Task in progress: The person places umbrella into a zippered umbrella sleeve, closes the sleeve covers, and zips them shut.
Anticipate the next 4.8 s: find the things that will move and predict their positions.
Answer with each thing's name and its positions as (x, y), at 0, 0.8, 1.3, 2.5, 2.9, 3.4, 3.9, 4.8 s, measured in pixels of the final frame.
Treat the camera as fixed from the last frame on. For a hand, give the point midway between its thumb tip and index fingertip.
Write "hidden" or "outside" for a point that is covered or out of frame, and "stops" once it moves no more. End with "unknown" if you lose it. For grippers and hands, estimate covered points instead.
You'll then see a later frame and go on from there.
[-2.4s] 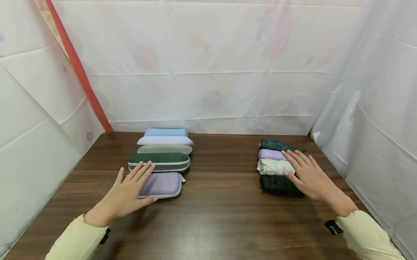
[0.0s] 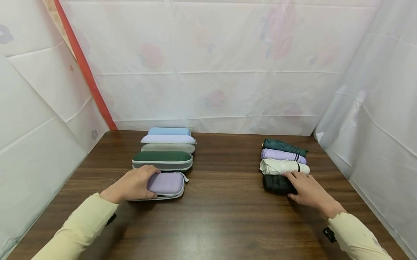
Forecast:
purple zippered umbrella case: (157, 186) (185, 184) (207, 185) (214, 187) (215, 188) (217, 189) (220, 189) (223, 190)
black folded umbrella: (285, 184) (285, 184) (285, 184) (282, 186) (266, 191) (247, 194) (232, 195) (221, 198)
left hand: (152, 186) (182, 173) (205, 174) (213, 176) (214, 176) (217, 176) (220, 177) (223, 177)
right hand: (281, 185) (283, 185) (282, 185) (278, 187) (265, 190) (246, 194) (230, 194) (216, 198)

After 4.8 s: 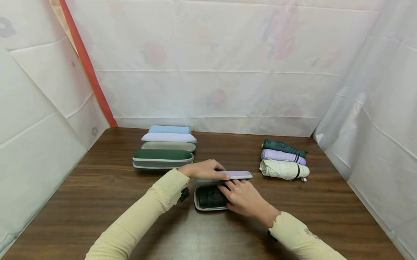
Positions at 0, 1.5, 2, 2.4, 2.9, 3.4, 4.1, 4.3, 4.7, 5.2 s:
left hand: (224, 176) (224, 188) (224, 193) (224, 195) (222, 194) (202, 182) (198, 183) (197, 182) (191, 182) (183, 189)
right hand: (216, 197) (230, 186) (228, 192) (226, 194) (225, 197) (225, 198) (222, 196) stops

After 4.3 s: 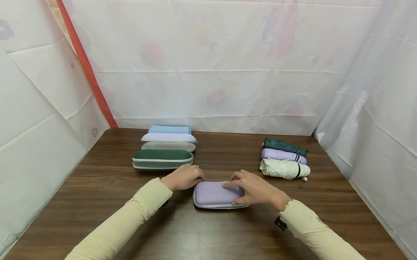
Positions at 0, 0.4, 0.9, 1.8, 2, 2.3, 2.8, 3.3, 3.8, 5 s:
left hand: (197, 182) (191, 182) (183, 189) (186, 196) (188, 195) (193, 195) (195, 196) (195, 197) (195, 196) (190, 196)
right hand: (222, 196) (222, 197) (221, 196) (219, 195) (218, 196) (217, 196) (220, 185) (213, 192) (215, 195) (215, 197)

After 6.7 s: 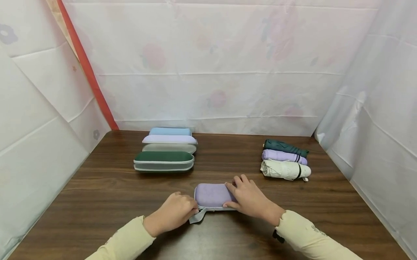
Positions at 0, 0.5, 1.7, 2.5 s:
purple zippered umbrella case: (222, 196) (222, 197) (226, 178) (229, 147)
left hand: (190, 214) (195, 212) (203, 177) (206, 144)
right hand: (219, 196) (220, 196) (237, 178) (236, 146)

